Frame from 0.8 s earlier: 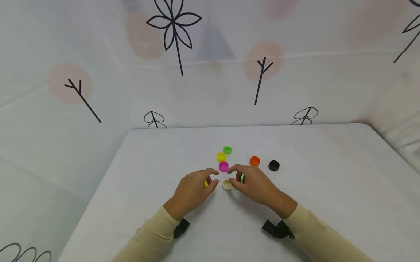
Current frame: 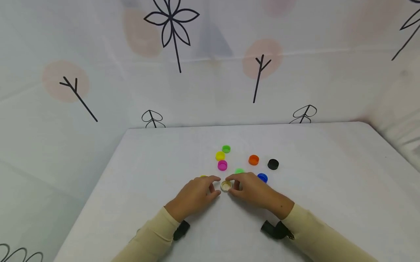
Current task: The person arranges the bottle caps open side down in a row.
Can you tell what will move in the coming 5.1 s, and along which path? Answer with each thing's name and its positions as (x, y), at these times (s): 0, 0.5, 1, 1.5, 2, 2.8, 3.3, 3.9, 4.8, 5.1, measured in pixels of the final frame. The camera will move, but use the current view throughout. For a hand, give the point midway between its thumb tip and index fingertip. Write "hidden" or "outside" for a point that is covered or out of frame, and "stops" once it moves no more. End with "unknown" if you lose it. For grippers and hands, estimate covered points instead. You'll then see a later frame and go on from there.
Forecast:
white bottle cap: (226, 186) (225, 191) (223, 193) (222, 194) (222, 195) (222, 194) (209, 195) (198, 196) (199, 193) (198, 188)
left hand: (226, 189) (225, 192) (225, 195) (226, 197) (225, 199) (225, 197) (213, 199) (202, 201) (203, 195) (202, 192)
right hand: (233, 188) (231, 192) (230, 194) (229, 196) (229, 197) (228, 197) (216, 197) (206, 199) (207, 196) (204, 191)

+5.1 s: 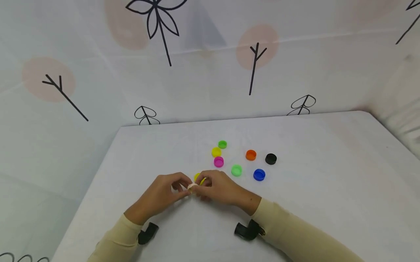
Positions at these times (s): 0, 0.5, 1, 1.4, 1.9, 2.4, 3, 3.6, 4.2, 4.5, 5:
white bottle cap: (192, 187) (192, 190) (191, 194) (192, 196) stops
yellow bottle cap: (198, 178) (198, 178) (198, 178) (198, 178) (198, 178) (198, 178) (199, 179) (199, 180) (197, 170) (198, 168) (198, 166)
left hand: (197, 191) (196, 194) (197, 199) (197, 201) (197, 201) (199, 172) (205, 181) (203, 182) (202, 173) (202, 169) (202, 167)
right hand: (199, 190) (199, 193) (199, 198) (201, 198) (201, 198) (210, 183) (209, 182) (208, 183) (206, 171) stops

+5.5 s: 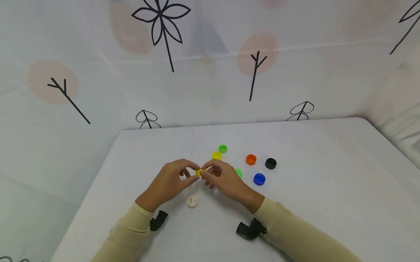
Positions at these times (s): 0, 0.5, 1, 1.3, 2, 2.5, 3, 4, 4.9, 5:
yellow bottle cap: (199, 172) (200, 169) (200, 174) (204, 185) (205, 199) (206, 200) (206, 201) stops
left hand: (204, 175) (205, 174) (206, 181) (208, 191) (209, 205) (209, 205) (209, 207) (210, 208) (211, 207) (211, 204)
right hand: (206, 172) (205, 171) (205, 177) (209, 187) (211, 203) (213, 203) (213, 205) stops

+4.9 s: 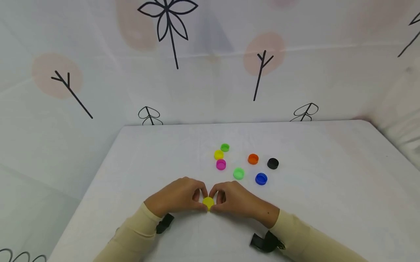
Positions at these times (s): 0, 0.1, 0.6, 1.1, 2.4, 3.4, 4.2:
left hand: (212, 205) (213, 203) (214, 197) (214, 195) (214, 194) (204, 175) (225, 168)
right hand: (216, 205) (216, 205) (215, 205) (214, 203) (217, 195) (230, 178) (244, 170)

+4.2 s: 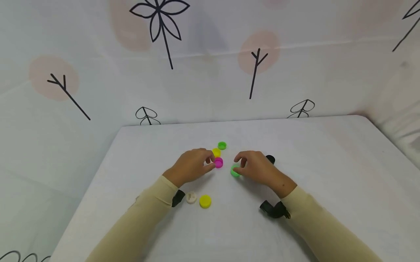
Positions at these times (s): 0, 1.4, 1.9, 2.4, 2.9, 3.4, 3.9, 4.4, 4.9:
light green bottle cap: (235, 171) (230, 164) (221, 164) (219, 170) (217, 174) (217, 184) (219, 193) (218, 197) (219, 198)
left hand: (221, 166) (233, 164) (224, 165) (223, 173) (222, 179) (222, 189) (222, 198) stops
right hand: (240, 168) (236, 167) (227, 164) (226, 171) (224, 177) (224, 188) (226, 198) (226, 200) (226, 202)

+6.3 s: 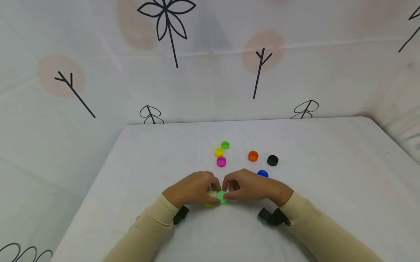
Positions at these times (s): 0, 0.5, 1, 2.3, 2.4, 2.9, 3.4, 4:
left hand: (225, 200) (226, 193) (228, 167) (223, 166) (223, 166) (224, 168) (225, 170) (224, 166)
right hand: (231, 197) (229, 189) (228, 184) (231, 167) (231, 166) (229, 168) (229, 170) (226, 170)

